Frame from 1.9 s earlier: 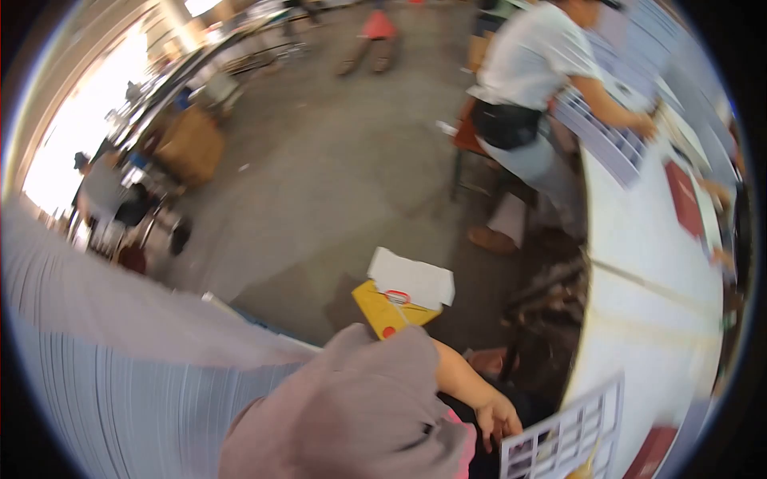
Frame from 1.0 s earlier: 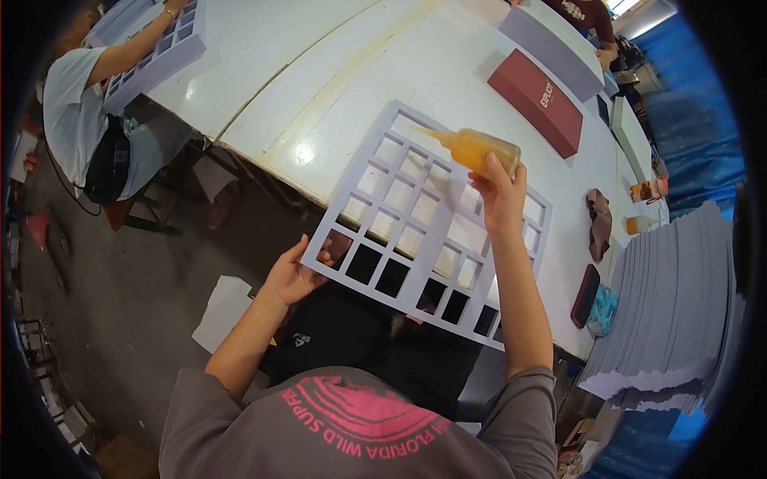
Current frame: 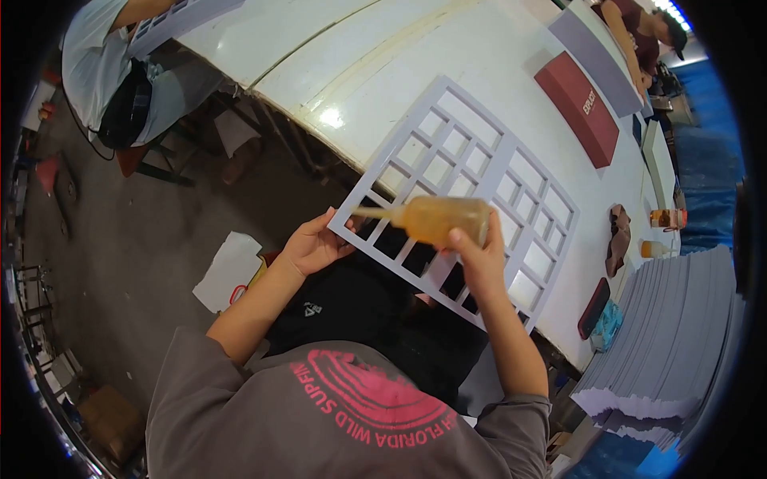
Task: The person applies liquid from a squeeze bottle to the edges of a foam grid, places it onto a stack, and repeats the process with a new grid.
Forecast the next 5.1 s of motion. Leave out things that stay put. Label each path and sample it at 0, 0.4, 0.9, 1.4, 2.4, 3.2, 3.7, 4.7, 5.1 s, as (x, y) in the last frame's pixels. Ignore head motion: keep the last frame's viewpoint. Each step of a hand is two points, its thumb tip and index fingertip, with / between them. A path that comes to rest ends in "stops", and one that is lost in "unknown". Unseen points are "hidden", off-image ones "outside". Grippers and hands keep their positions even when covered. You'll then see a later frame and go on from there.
squeeze bottle of amber glue: (441, 222) (524, 210) (554, 186) (476, 295) (558, 261) (584, 299) (555, 314) (596, 292) (602, 297)
lavender foam grid: (461, 204) (441, 195) (438, 193) (445, 184) (435, 180) (439, 165) (436, 168) (442, 160) (581, 76)
left hand: (326, 207)/(347, 211) (309, 179)/(323, 174) (375, 243)/(388, 227) (373, 243)/(385, 227) (388, 260)/(405, 246) (375, 220)/(399, 222) (383, 238)/(410, 244) (419, 188)/(429, 170) (617, 134)/(609, 116)
right hand: (452, 230)/(466, 208) (546, 221)/(537, 210) (563, 193)/(566, 193) (499, 304)/(501, 280) (567, 271)/(569, 264) (590, 309)/(590, 307) (561, 324)/(567, 316) (599, 311)/(595, 290) (603, 316)/(601, 297)

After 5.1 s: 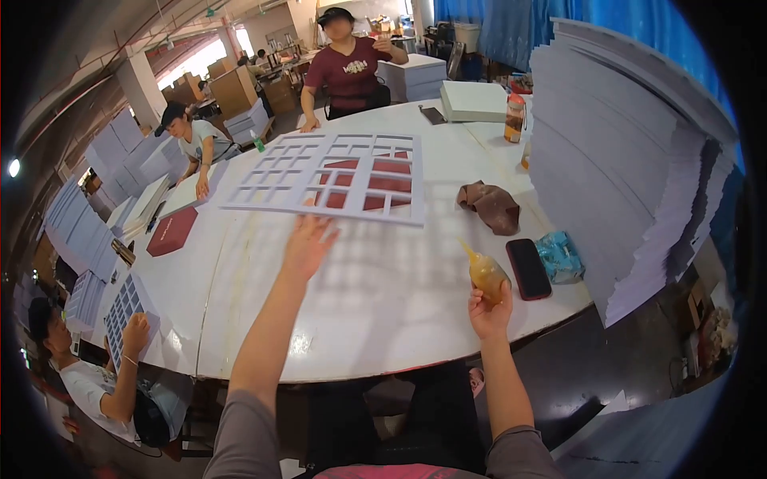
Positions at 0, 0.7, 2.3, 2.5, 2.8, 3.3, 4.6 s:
squeeze bottle of amber glue: (487, 274) (422, 308) (249, 323) (249, 324) (250, 325) (247, 332) (347, 391)
lavender foam grid: (333, 175) (343, 141) stops
lavender foam grid: hidden hidden hidden hidden hidden (463, 238) (334, 333)
small stack of foam grids: hidden hidden hidden hidden (582, 41) (480, 235) (366, 317)
left hand: (313, 222)/(312, 212) (440, 329)/(428, 297) (265, 332)/(240, 331) unknown
right hand: (507, 280)/(488, 273) (441, 316)/(415, 330) (311, 208)/(321, 194) unknown

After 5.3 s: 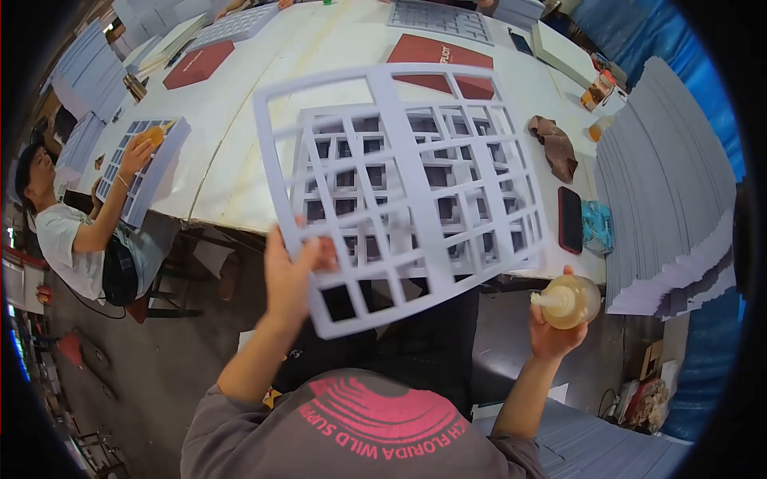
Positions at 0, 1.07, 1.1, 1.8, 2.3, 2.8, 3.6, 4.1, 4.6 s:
squeeze bottle of amber glue: (567, 302) (504, 119) (504, 118) (461, 169) (372, 258) (557, 180) (504, 220) (417, 271) (559, 225)
lavender foam grid: (401, 192) (423, 228) (422, 228) (421, 232) (425, 229) (420, 219) (423, 221) (408, 222) (424, 203)
left hand: (317, 243)/(309, 221) (391, 339)/(406, 336) (392, 338)/(407, 335) (398, 341)/(412, 337) (405, 344)/(418, 336) (357, 308)/(374, 300) (395, 337)/(407, 324) (387, 339)/(400, 323) (359, 298)/(372, 288)
right hand: (586, 326)/(571, 266) (509, 114)/(521, 119) (509, 114)/(520, 118) (475, 166)/(481, 162) (392, 255)/(395, 237) (569, 179)/(570, 184) (518, 223)/(525, 217) (423, 285)/(445, 254) (577, 237)/(565, 229)

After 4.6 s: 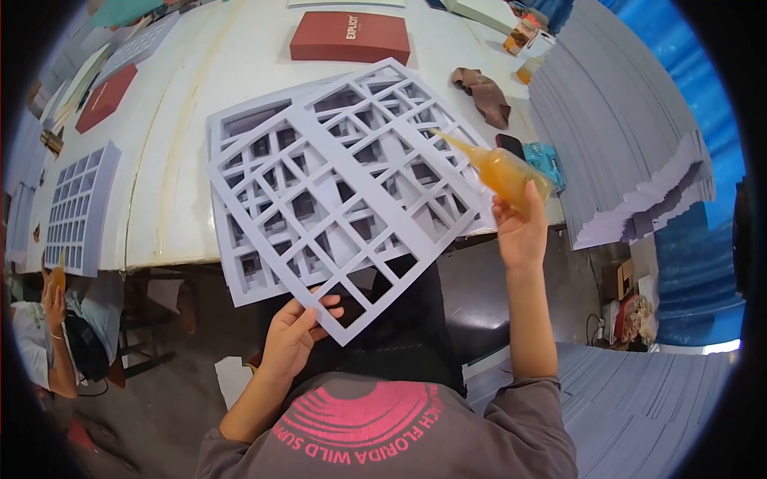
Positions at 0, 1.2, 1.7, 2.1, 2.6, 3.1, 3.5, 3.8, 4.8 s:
squeeze bottle of amber glue: (509, 176) (533, 194) (447, 274) (470, 270) (549, 207) (477, 283) (396, 338) (373, 192) (248, 265)
lavender foam grid: (352, 186) (368, 183) (355, 196) (351, 188) (351, 184) (346, 196) (322, 203) (295, 222) (258, 239)
left hand: (310, 308)/(321, 291) (312, 312)/(323, 296) (318, 319)/(322, 294) (302, 320)/(300, 292) (270, 304)/(277, 277) (271, 303)/(277, 277) (265, 298)/(279, 276) (204, 311)/(226, 297) (203, 333)/(214, 310)
right hand: (532, 185)/(516, 178) (546, 199)/(546, 193) (462, 285)/(466, 254) (500, 277)/(478, 257) (562, 212)/(561, 211) (494, 293)/(496, 271) (416, 354)/(419, 301) (397, 211)/(396, 158) (249, 264)/(258, 234)

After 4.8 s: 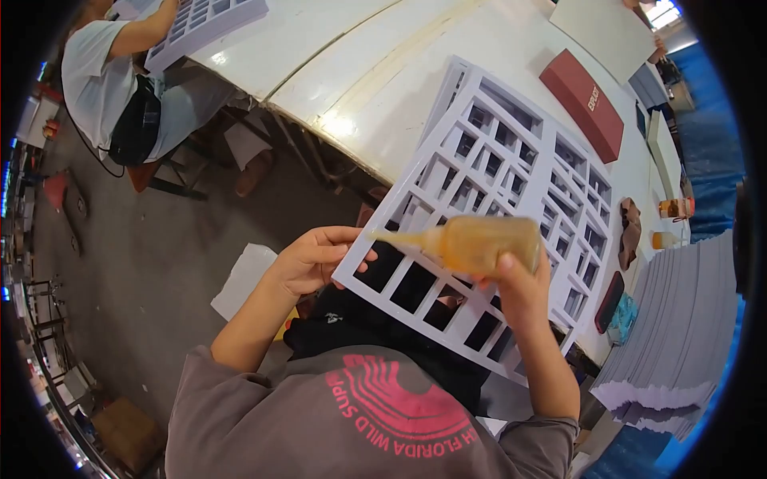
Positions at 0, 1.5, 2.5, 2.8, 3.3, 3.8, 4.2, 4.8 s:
squeeze bottle of amber glue: (483, 245) (576, 299) (527, 333) (599, 281) (626, 276) (620, 300) (549, 365) (555, 366)
lavender foam grid: (485, 222) (508, 217) (503, 215) (505, 211) (509, 203) (503, 203) (497, 214) (509, 205)
left hand: (342, 248)/(367, 233) (348, 201)/(360, 175) (365, 209)/(374, 180) (366, 213)/(374, 181) (359, 193)/(367, 164) (350, 186)/(365, 166) (349, 186)/(369, 169) (348, 163)/(366, 143)
right hand: (504, 255)/(504, 226) (594, 315)/(587, 291) (544, 345)/(553, 314) (606, 295)/(607, 280) (638, 287)/(628, 275) (627, 311)/(626, 303) (558, 378)/(566, 353) (574, 380)/(564, 355)

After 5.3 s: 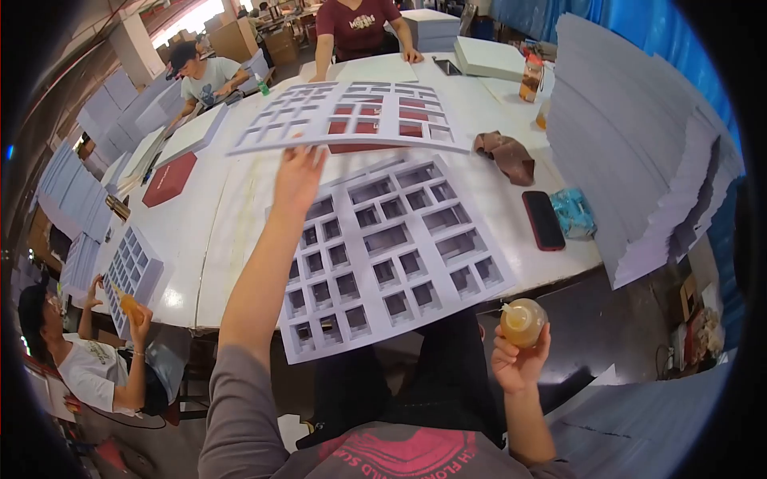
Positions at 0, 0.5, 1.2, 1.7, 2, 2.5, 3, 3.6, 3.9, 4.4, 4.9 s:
squeeze bottle of amber glue: (523, 323) (501, 327) (511, 298) (457, 193) (446, 178) (424, 212) (359, 317) (500, 215) (511, 206) (480, 256) (397, 348)
lavender foam grid: (348, 117) (328, 114) (328, 114) (328, 114) (328, 114) (328, 114) (328, 114) hidden hidden hidden hidden
lavender foam grid: (386, 251) (381, 254) (404, 277) (429, 300) (428, 296) (428, 301) (440, 299) (416, 295) stops
left hand: (302, 154)/(301, 142) (322, 240)/(314, 218) (297, 328)/(298, 316) (372, 396)/(387, 390) (374, 396)/(389, 391) (375, 393)/(391, 391) (377, 399)/(391, 391) (343, 374)/(364, 372) (369, 396)/(382, 388) (373, 397)/(386, 387) (379, 399)/(389, 388)
right hand: (550, 323)/(508, 314) (524, 340)/(498, 320) (539, 316)/(518, 293) (460, 191)/(476, 185) (446, 174)/(466, 169) (427, 211)/(443, 202) (360, 322)/(374, 298) (505, 214)/(515, 212) (515, 203)/(527, 203) (486, 256)/(495, 246) (404, 358)/(421, 321)

